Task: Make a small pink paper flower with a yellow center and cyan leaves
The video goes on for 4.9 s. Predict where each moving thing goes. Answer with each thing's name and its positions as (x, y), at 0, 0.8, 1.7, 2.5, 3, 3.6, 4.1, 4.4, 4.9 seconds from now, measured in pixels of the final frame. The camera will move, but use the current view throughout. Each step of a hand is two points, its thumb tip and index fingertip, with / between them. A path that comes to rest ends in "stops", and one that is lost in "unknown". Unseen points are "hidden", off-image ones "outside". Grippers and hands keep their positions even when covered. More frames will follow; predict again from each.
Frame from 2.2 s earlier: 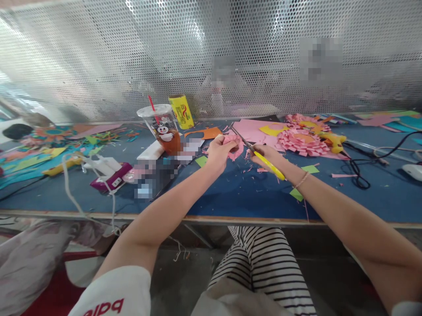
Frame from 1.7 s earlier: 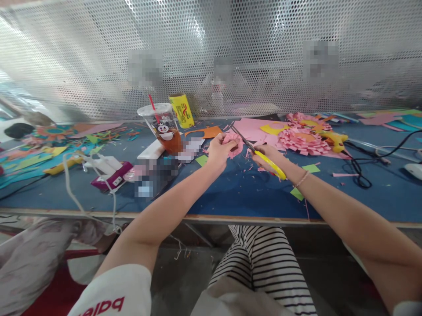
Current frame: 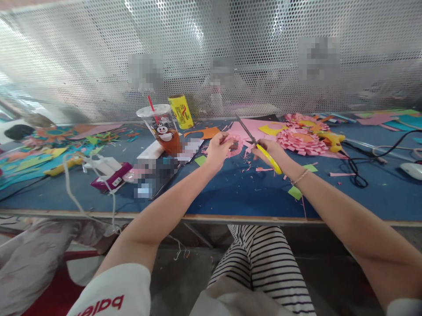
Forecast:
yellow and red handled scissors: (257, 145) (263, 141) (254, 147) hidden hidden (256, 146) (265, 140) (266, 140) (260, 143)
small pink paper flower ring: (233, 143) (241, 143) (226, 135) (229, 137) (229, 135) (229, 136) (242, 145) (242, 146) (237, 147)
left hand: (237, 140)/(233, 138) (244, 144)/(239, 140) (238, 139)/(233, 140) (241, 140)/(236, 144) (239, 139)/(234, 138) (238, 142)/(233, 138) (244, 153)/(243, 144) (246, 149)/(242, 144) (244, 144)/(241, 144)
right hand: (253, 151)/(254, 151) (251, 147)/(256, 143) (248, 157)/(250, 150) unknown

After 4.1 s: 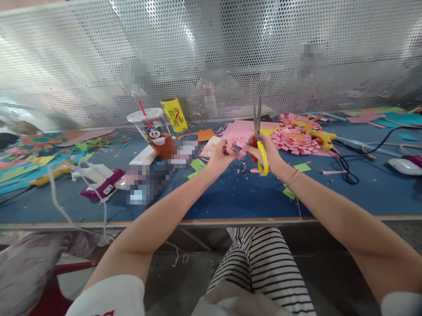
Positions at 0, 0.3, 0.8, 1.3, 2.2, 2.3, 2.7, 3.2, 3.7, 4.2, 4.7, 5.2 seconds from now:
yellow and red handled scissors: (258, 141) (260, 142) (254, 145) (246, 151) (247, 153) (246, 153) (248, 154) (251, 151) (249, 154) (250, 154) (256, 143) (255, 144)
small pink paper flower ring: (236, 147) (236, 148) (231, 150) (225, 146) (226, 147) (225, 147) (224, 147) (225, 147) (226, 148) (227, 149) (232, 152) (237, 155)
left hand: (239, 155)/(237, 146) (240, 151)/(236, 146) (237, 146)/(235, 146) (230, 141)/(225, 146) (232, 143)/(229, 146) (232, 144)/(228, 145) (231, 145)/(226, 145) (233, 147)/(230, 147) stops
right hand: (245, 147)/(251, 143) (246, 148)/(251, 144) (246, 153)/(247, 148) (247, 159)/(243, 152) (246, 159)/(242, 158) (246, 159)/(243, 158) (247, 157)/(246, 160) (251, 159)/(248, 156) (248, 161)/(244, 159) (251, 158)/(250, 161) (245, 150)/(247, 146) (243, 153)/(248, 146)

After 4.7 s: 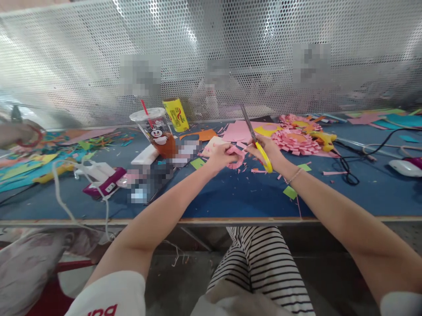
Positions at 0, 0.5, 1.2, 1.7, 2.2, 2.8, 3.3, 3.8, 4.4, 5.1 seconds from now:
yellow and red handled scissors: (256, 143) (256, 144) (251, 149) (246, 152) (246, 152) (248, 152) (249, 152) (253, 144) (257, 142) (261, 138)
small pink paper flower ring: (232, 151) (237, 155) (227, 147) (227, 146) (228, 147) (227, 145) (226, 144) (229, 145) (241, 152) (241, 148)
right hand: (245, 150)/(248, 146) (244, 153)/(249, 146) (245, 155)/(247, 151) (241, 160)/(245, 156) (239, 158)/(245, 158) (243, 158)/(248, 159) (245, 157)/(249, 161) (247, 152)/(249, 150) (245, 149)/(251, 147) (250, 148)/(255, 143)

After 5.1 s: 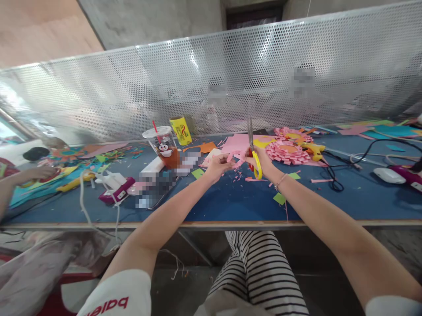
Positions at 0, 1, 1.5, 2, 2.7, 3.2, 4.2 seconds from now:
yellow and red handled scissors: (253, 150) (271, 149) (273, 148) (263, 154) (275, 140) (278, 136) (267, 140)
small pink paper flower ring: (238, 159) (256, 169) stops
yellow paper sheet with round holes: (262, 144) (262, 144) hidden hidden (245, 124) (246, 136) (227, 134)
right hand: (243, 159)/(247, 154) (268, 161)/(270, 157) (270, 159)/(273, 156) (262, 167)/(263, 164) (258, 143)/(266, 141) (262, 141)/(271, 137) (253, 150)/(259, 142)

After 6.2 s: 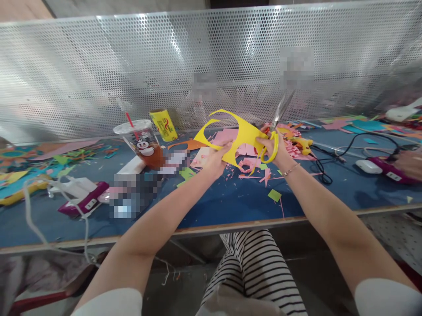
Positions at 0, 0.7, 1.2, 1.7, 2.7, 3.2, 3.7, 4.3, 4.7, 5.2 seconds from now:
yellow and red handled scissors: (273, 131) (257, 141) (251, 142) (252, 141) (251, 139) (247, 145) (238, 150) stops
yellow paper sheet with round holes: (236, 138) (207, 125) (211, 127) (212, 128) (213, 124) (213, 117) (200, 137) (199, 132) stops
left hand: (230, 142)/(234, 141) (211, 135)/(213, 137) (219, 138)/(221, 141) (220, 139)/(223, 142) (217, 135)/(219, 135) (231, 145)/(225, 129) (226, 138)/(227, 141) (224, 135)/(222, 143) (229, 142)/(227, 152) (230, 145)/(225, 150)
right hand: (255, 137)/(261, 132) (245, 145)/(252, 143) (244, 145)/(247, 146) (244, 142)/(247, 147) (246, 139)/(249, 150) (241, 140)/(242, 155) (234, 149)/(237, 162) (232, 151)/(237, 162) stops

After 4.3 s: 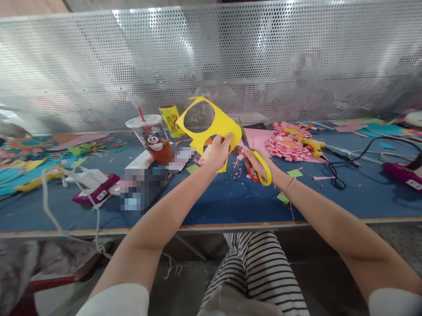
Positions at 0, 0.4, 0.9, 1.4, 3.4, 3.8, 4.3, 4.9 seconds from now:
yellow paper sheet with round holes: (210, 128) (208, 125) (208, 126) (226, 121) (234, 116) (233, 109) (244, 113) (247, 114)
left hand: (235, 133)/(233, 140) (239, 140)/(237, 150) (240, 142)/(235, 148) (237, 138)/(235, 140) (239, 140)/(232, 137) (240, 140)/(232, 137) (232, 134)/(225, 131) (236, 138)/(236, 140)

